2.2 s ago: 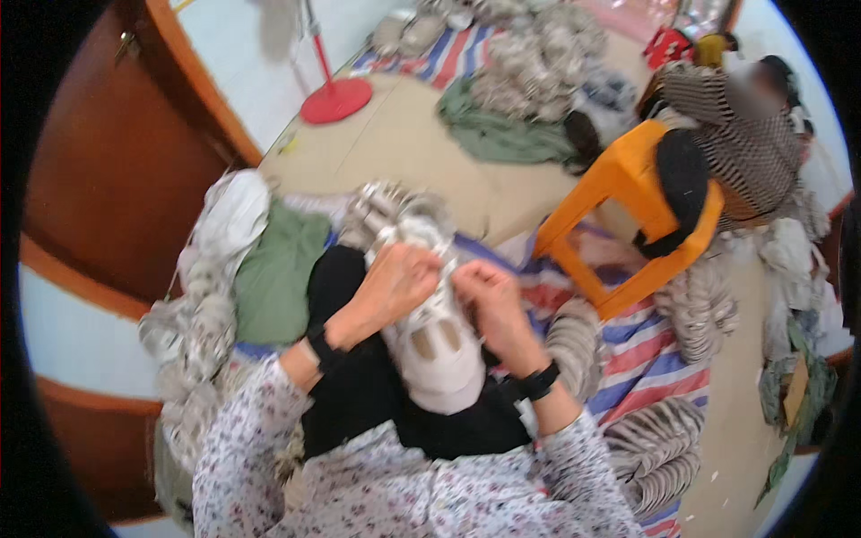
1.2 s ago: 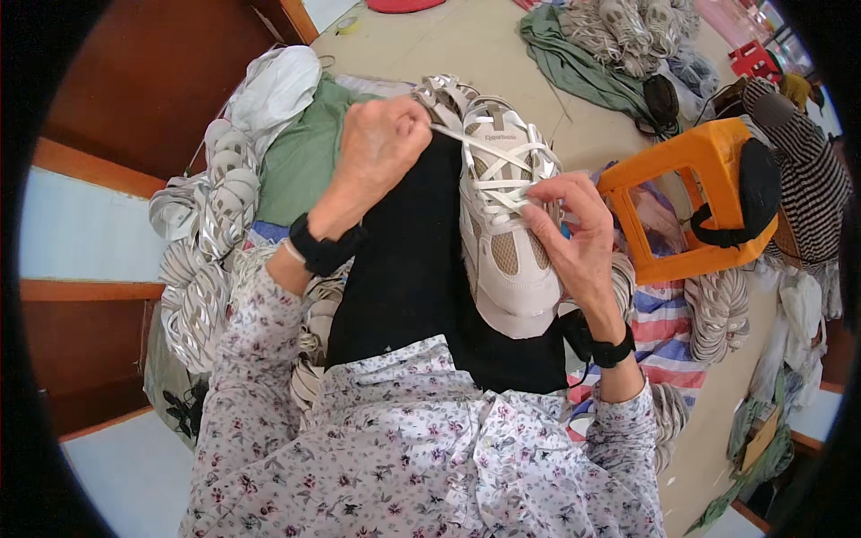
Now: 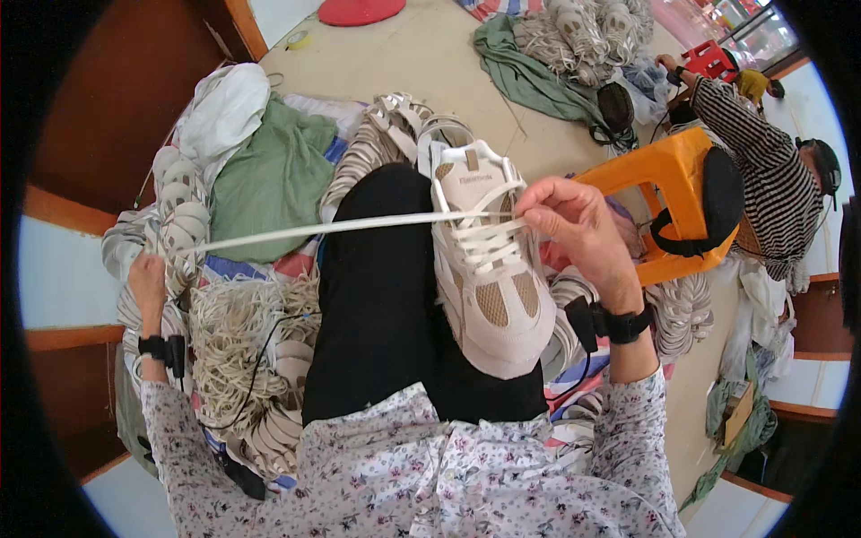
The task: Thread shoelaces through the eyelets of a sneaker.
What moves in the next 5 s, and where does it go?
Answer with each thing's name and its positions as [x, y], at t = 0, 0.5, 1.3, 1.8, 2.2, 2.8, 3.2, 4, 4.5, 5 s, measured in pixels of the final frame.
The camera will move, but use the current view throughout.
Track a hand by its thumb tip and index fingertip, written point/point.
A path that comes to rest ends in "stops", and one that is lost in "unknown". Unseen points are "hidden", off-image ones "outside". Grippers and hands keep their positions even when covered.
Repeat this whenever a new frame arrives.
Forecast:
beige and white sneaker upper: [491, 264] [494, 262] [490, 263] [488, 263] [502, 279] [487, 276] [499, 274] [484, 258] [482, 249] [484, 250]
white flat shoelace: [474, 229] [474, 229] [481, 229] [481, 229] [488, 221] [497, 221] [490, 214] [470, 217] [471, 207] [475, 211]
left hand: [155, 258]/[154, 260] [171, 249]/[171, 249] [416, 220]/[415, 219] [385, 216]/[384, 221] [432, 190]/[421, 204] [476, 215]/[470, 205] [441, 143]/[451, 143] [97, 250]/[98, 237] [123, 285]/[125, 279] [155, 295]/[154, 289]
right hand: [530, 216]/[525, 209] [522, 197]/[515, 180] [513, 175]/[516, 172] [525, 183]/[519, 179] [542, 186]/[504, 167] [727, 326]/[732, 315] [712, 319]/[712, 320] [519, 207]/[518, 203] [511, 189]/[507, 185] [512, 198]/[512, 195]

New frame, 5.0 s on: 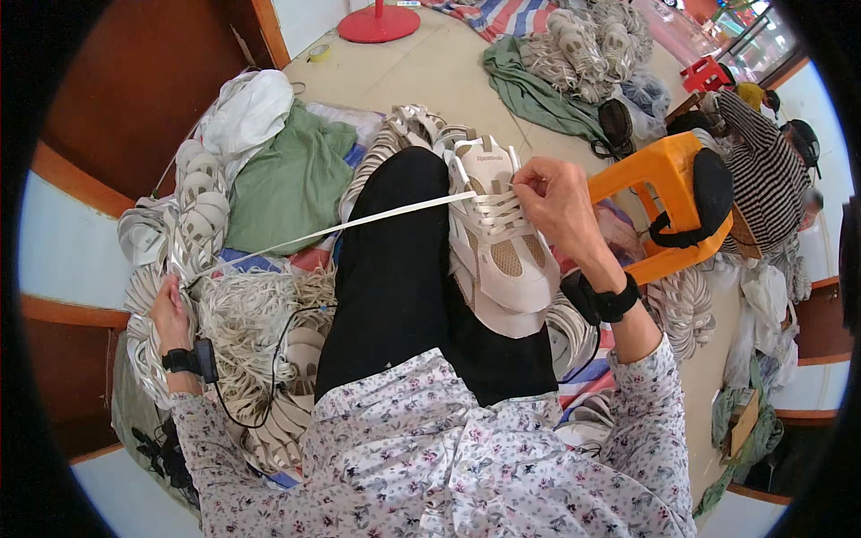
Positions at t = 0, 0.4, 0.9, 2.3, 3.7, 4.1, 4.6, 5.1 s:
beige and white sneaker upper: [500, 235] [499, 236] [500, 237] [496, 241] [535, 232] [535, 232] [535, 232] [537, 242]
left hand: [169, 282]/[168, 276] [183, 284]/[186, 280] [203, 288]/[206, 284] [255, 260]/[262, 253] [406, 280]/[414, 306] [384, 208]/[398, 194] [445, 210]/[445, 214] [476, 203]/[468, 214]
right hand: [525, 189]/[525, 188] [513, 184]/[511, 185] [521, 191]/[516, 184] [495, 206]/[481, 190] [464, 260]/[448, 235] [431, 306]/[426, 291] [405, 384]/[405, 367] [390, 405]/[380, 388]

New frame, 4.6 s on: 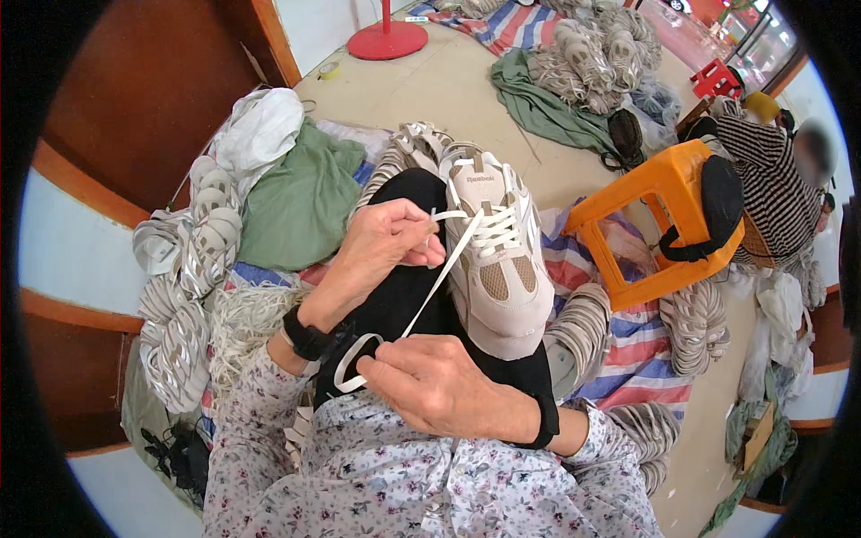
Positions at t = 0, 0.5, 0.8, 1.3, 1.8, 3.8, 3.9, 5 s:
left hand: [434, 223]/[436, 228] [466, 216]/[460, 227] [469, 217]/[454, 225] [468, 208]/[455, 212] [465, 200]/[461, 216] [200, 191]/[197, 174] [204, 202]/[202, 184] [470, 217]/[463, 223]
right hand: [388, 390]/[387, 374] [374, 410]/[363, 393] [374, 409]/[366, 391] [373, 397]/[373, 384] [426, 374]/[406, 352] [556, 205]/[548, 196] [542, 207]/[534, 197] [532, 201]/[529, 199]

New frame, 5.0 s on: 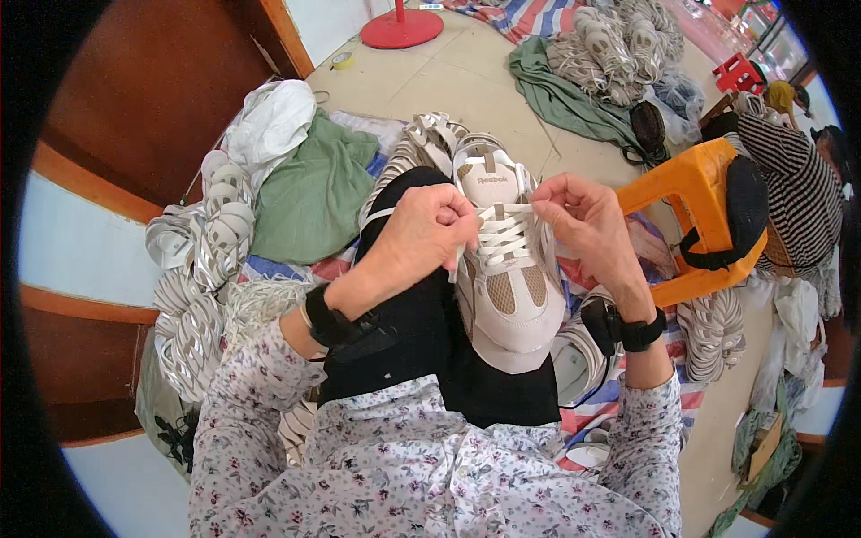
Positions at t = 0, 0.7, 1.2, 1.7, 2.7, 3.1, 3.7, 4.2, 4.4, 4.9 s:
left hand: [477, 222]/[469, 227] [453, 220]/[446, 217] [461, 209]/[450, 232] [452, 213]/[444, 236] [169, 254]/[180, 243] [140, 261]/[141, 251] [378, 189]/[387, 191] [444, 213]/[441, 227] [445, 219]/[442, 236] [448, 223]/[444, 239]
right hand: [544, 205]/[541, 203] [599, 206]/[595, 196] [530, 206]/[534, 196] [547, 215]/[550, 216] [654, 251]/[648, 247] [712, 289]/[713, 285] [610, 230]/[604, 232] [548, 207]/[548, 215] [545, 202]/[546, 211] [533, 199]/[539, 198]

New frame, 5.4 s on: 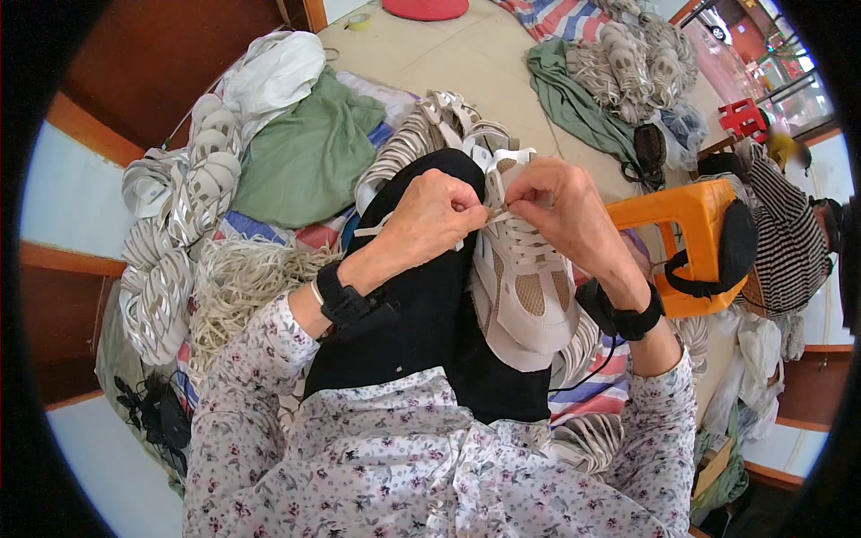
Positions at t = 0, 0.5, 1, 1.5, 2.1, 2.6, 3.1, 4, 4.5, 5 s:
white flat shoelace: [518, 239] [524, 235] [529, 237] [530, 238] [531, 238] [532, 238] [532, 238] [534, 242] stops
left hand: [484, 216]/[471, 227] [492, 209]/[478, 210] [484, 209]/[473, 215] [487, 210]/[475, 213] [490, 216]/[479, 218] [490, 213]/[478, 213] [491, 214]/[480, 216] [503, 211]/[487, 211] [505, 216]/[493, 217] [496, 212]/[483, 218]

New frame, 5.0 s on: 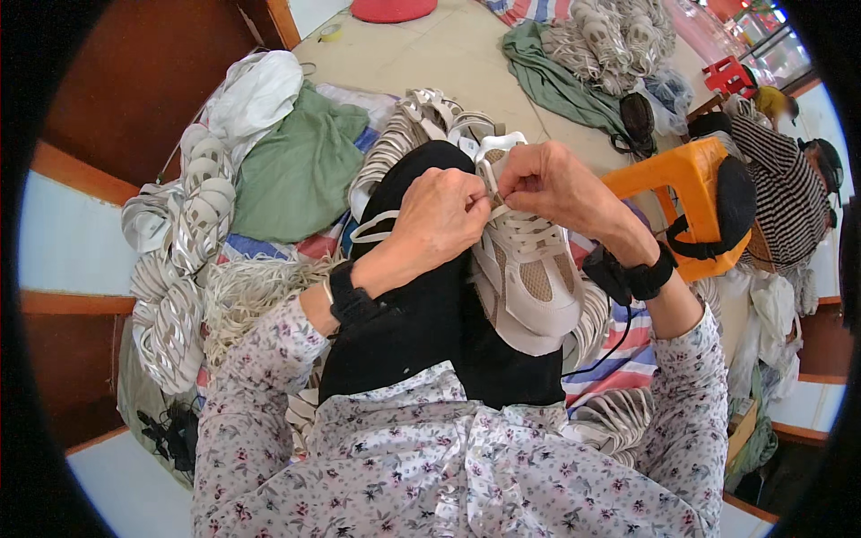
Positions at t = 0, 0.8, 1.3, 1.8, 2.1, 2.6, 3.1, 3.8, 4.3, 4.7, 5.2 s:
beige and white sneaker upper: [527, 253] [527, 246] [526, 247] [526, 246] [524, 245] [524, 244] [520, 250] [523, 250] [511, 253] stops
white flat shoelace: [523, 226] [527, 214] [525, 213] [525, 208] [523, 206] [521, 209] [516, 217] [525, 219] [513, 223] stops
left hand: [480, 199]/[470, 206] [493, 204]/[488, 192] [492, 204]/[495, 192] [494, 204]/[500, 187] [494, 203]/[497, 185] [494, 203]/[486, 208] [474, 211]/[470, 211] [519, 178]/[523, 171] [523, 185]/[525, 176] [524, 191]/[530, 186] [521, 186]/[516, 182]
right hand: [514, 200]/[509, 194] [605, 130]/[583, 130] [601, 124]/[595, 133] [606, 106]/[605, 116] [646, 81]/[646, 92] [676, 88]/[677, 99] [736, 78]/[734, 79] [565, 191]/[561, 191] [549, 209]/[546, 211] [543, 203]/[542, 205] [547, 211]/[555, 207]

